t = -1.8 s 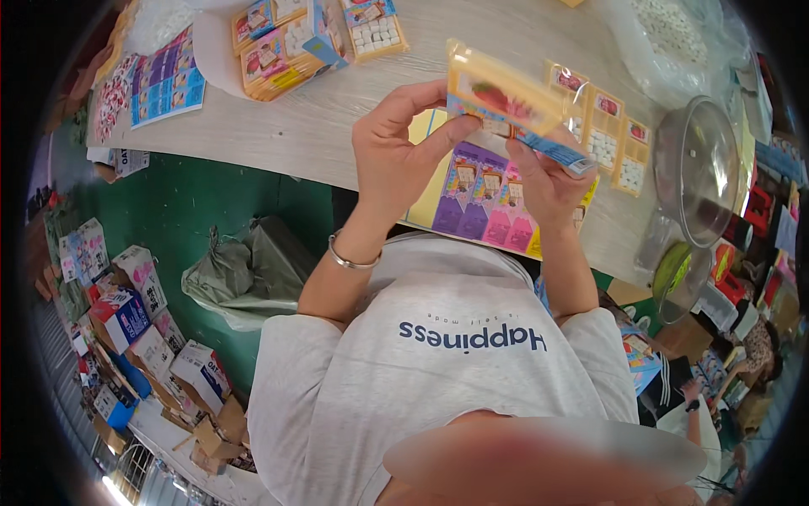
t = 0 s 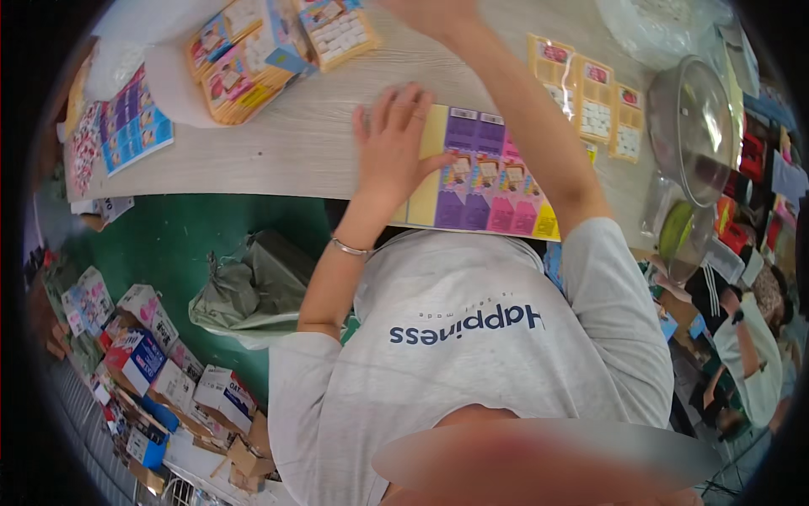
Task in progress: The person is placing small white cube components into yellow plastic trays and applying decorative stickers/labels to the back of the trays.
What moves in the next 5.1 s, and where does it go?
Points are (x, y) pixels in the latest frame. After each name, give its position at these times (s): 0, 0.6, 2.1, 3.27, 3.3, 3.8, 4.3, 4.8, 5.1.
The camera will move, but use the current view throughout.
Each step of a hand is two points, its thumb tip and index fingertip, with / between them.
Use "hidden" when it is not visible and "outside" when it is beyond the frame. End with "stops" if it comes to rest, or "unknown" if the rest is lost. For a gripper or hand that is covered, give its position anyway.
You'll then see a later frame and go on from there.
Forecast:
yellow tray of white cubes: (552, 73) (552, 73) (552, 73) (525, 73) (524, 73) (568, 68) (558, 81) (507, 242) (502, 244)
purple sticker label: (455, 170) (440, 177) (511, 55) (514, 61) (514, 61) (535, 58) (537, 77) (486, 217) (511, 255)
left hand: (446, 150)/(429, 101) (419, 127)/(414, 109) (492, 54)/(478, 63) (500, 63)/(469, 57) (501, 66)/(470, 60) (521, 62)/(508, 42) (425, 80)/(398, 62) (472, 221)/(484, 212) (473, 252)/(492, 247)
right hand: outside (451, 123)/(440, 99) (537, 53)/(557, 46) (525, 64)/(557, 57) (525, 64)/(556, 57) (562, 69)/(577, 49) (548, 91)/(553, 70) (569, 224)/(546, 202) (529, 264)/(516, 238)

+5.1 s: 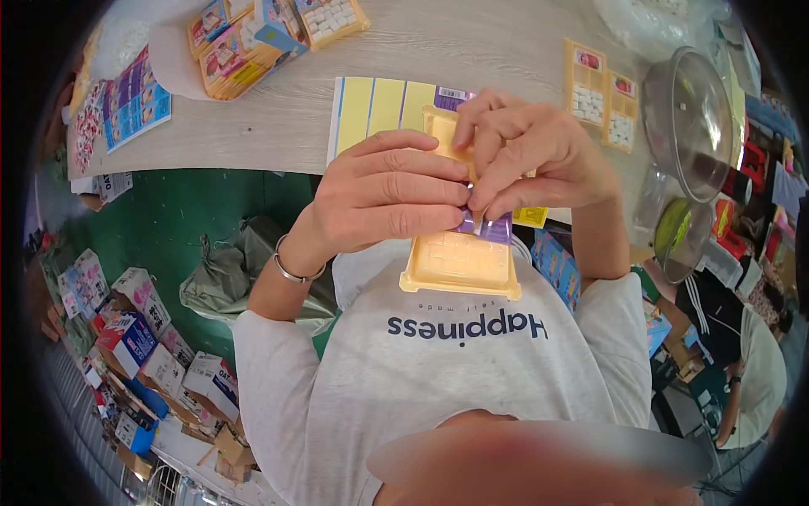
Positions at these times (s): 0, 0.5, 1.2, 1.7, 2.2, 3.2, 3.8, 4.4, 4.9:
yellow tray of white cubes: (464, 206) (435, 189) (386, 191) (407, 239) (422, 242) (320, 6) (327, 13) stops
yellow tray of white cubes: (585, 83) (585, 83) (585, 83) (585, 83) (585, 83) (585, 83) (513, 45) (500, 43) (500, 43)
purple sticker label: (480, 225) (447, 205) (388, 183) (441, 258) (443, 258) outside stops
purple sticker label: (450, 97) (450, 97) (450, 97) (450, 97) (450, 97) (450, 97) (450, 97) (435, 151) (534, 115)
sheet of colourful labels: (411, 114) (411, 114) (411, 114) (411, 114) (411, 114) (432, 146) stops
left hand: (438, 220)/(456, 213) (415, 216)/(428, 205) (372, 212)/(381, 193) (395, 253)/(406, 245) (402, 262)/(401, 264) (420, 117)/(395, 64) (416, 106)/(408, 86) (420, 90)/(413, 85) (486, 140)/(490, 107)
right hand: (497, 232)/(482, 204) (478, 261)/(470, 204) (503, 229)/(453, 105) (435, 259)/(424, 238) (434, 228)/(429, 195) outside (502, 73)/(498, 39) (448, 107)/(436, 93) (592, 100)/(609, 86)

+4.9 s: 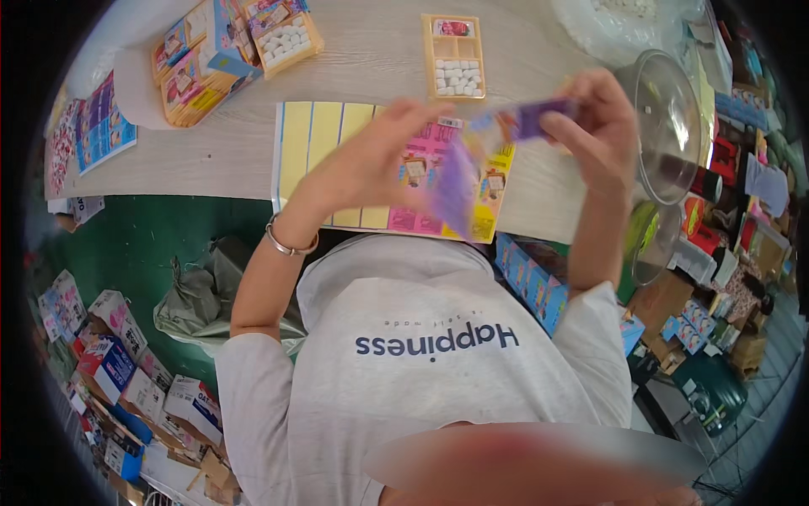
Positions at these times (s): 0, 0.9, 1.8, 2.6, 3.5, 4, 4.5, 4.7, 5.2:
yellow tray of white cubes: (454, 57) (454, 57) (467, 59) (451, 85) (412, 236) (412, 239) (335, 93) (304, 22) (279, 34)
yellow tray of white cubes: (583, 120) (583, 120) (583, 120) (583, 120) (583, 120) (583, 120) (583, 120) (583, 120) (567, 94)
purple sticker label: (487, 133) (463, 44) (467, 48) (451, 83) (437, 244) (426, 243) (330, 97) (299, 5) (278, 12)
left hand: (440, 160)/(444, 125) (442, 43)/(419, 46) (452, 44)/(430, 42) (388, 84)/(370, 61) (389, 252)/(401, 245) (385, 265)/(393, 263) (312, 130)/(295, 104) (354, 122)/(343, 93) (391, 142)/(382, 104)
right hand: (547, 114)/(566, 99) (491, 42)/(508, 38) (482, 51)/(516, 47) (474, 100)/(472, 85) (447, 239)/(443, 221) (427, 210)/(433, 180) (359, 97)/(360, 82) outside/(321, 1) (552, 122)/(557, 94)

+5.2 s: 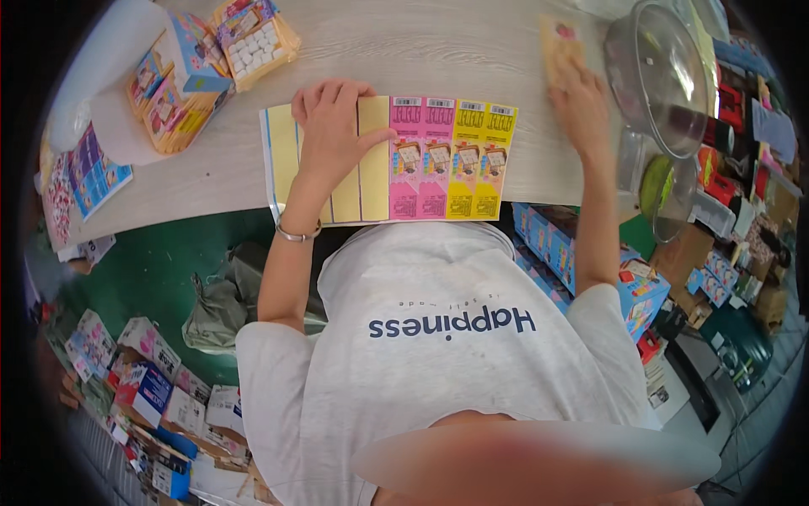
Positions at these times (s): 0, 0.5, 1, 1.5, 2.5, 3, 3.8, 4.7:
yellow tray of white cubes: (562, 53) (466, 25) (466, 25) (466, 25) (474, 28) (479, 30) (439, 73) (448, 258)
pink sticker label: (404, 157) (399, 165) (469, 271) (485, 14) (495, 8) (507, 14) (433, 108) (463, 254)
left hand: (388, 128)/(373, 91) (379, 98)/(374, 95) (393, 95)/(376, 85) (459, 15)/(448, 29) (460, 14)/(437, 7) (469, 19)/(458, 16) (382, 114)/(342, 91) (423, 273)/(437, 271)
right hand: (551, 83)/(552, 53) (408, 112)/(389, 93) (539, 280)/(545, 273) (517, 12)/(523, 6) (492, 13)/(517, 12) (511, 24)/(524, 10) (457, 106)/(464, 85) (458, 261)/(440, 219)

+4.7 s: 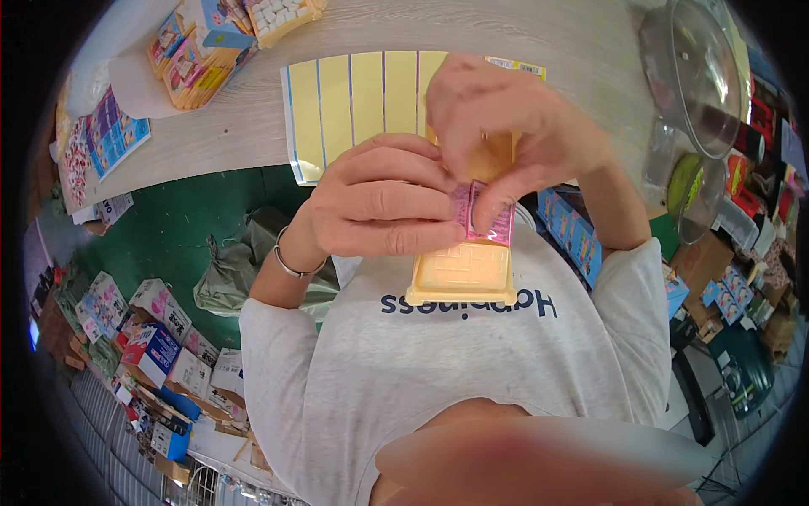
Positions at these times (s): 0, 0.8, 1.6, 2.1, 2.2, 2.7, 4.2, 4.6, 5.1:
yellow tray of white cubes: (465, 221) outside hidden hidden hidden hidden hidden hidden hidden
pink sticker label: (482, 213) outside hidden hidden hidden hidden hidden hidden hidden
stack of labelled yellow trays: (286, 19) outside outside outside outside outside outside (173, 19) (156, 22)
left hand: (437, 233)/(452, 231) (289, 10)/(259, 7) outside (533, 25)/outside outside (104, 104)/(95, 99) (168, 11)/outside (194, 30)/outside outside
right hand: (476, 224)/(460, 175) outside outside (475, 34)/outside (470, 20)/outside unknown

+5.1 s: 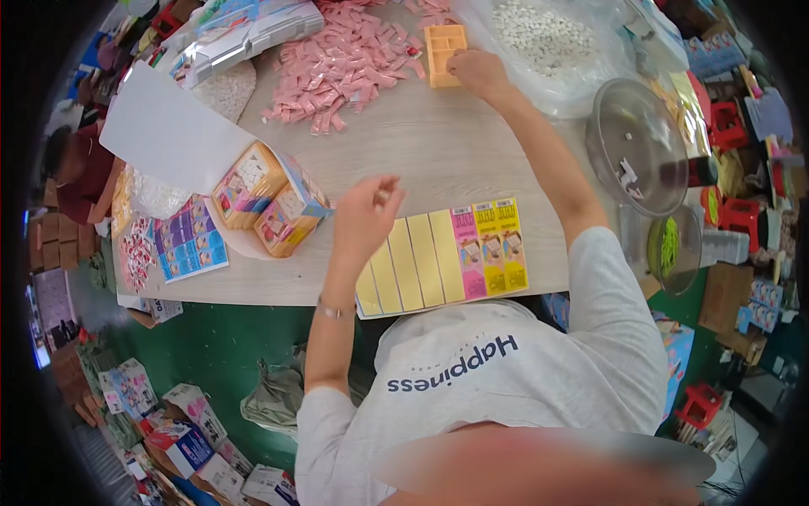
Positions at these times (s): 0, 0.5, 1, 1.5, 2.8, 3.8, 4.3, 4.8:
empty yellow tray: (446, 53) (472, 35) (473, 129) (450, 123) stops
empty yellow tray: hidden (443, 54) (431, 39) (372, 140) (368, 158) stops
empty yellow tray: hidden hidden (446, 64) (441, 55) (414, 146) stops
empty yellow tray: hidden hidden hidden hidden (440, 71) (495, 139) stops
empty yellow tray: hidden hidden hidden hidden hidden (437, 80) (439, 82) (540, 161)
left hand: (395, 186)/(389, 173) (431, 62)/(422, 60) (407, 44)/(398, 48) (401, 158)/(394, 146) (456, 173)/(450, 143) (433, 380)/(430, 400) (456, 421)/(456, 408) (465, 148)/(463, 120)
right hand: (455, 69)/(457, 71) (478, 81)/(477, 80) (482, 169)/(482, 163) (447, 70)/(448, 70) (450, 76)/(451, 75) (443, 80)/(449, 77) (445, 67)/(449, 68) (549, 189)/(548, 185)

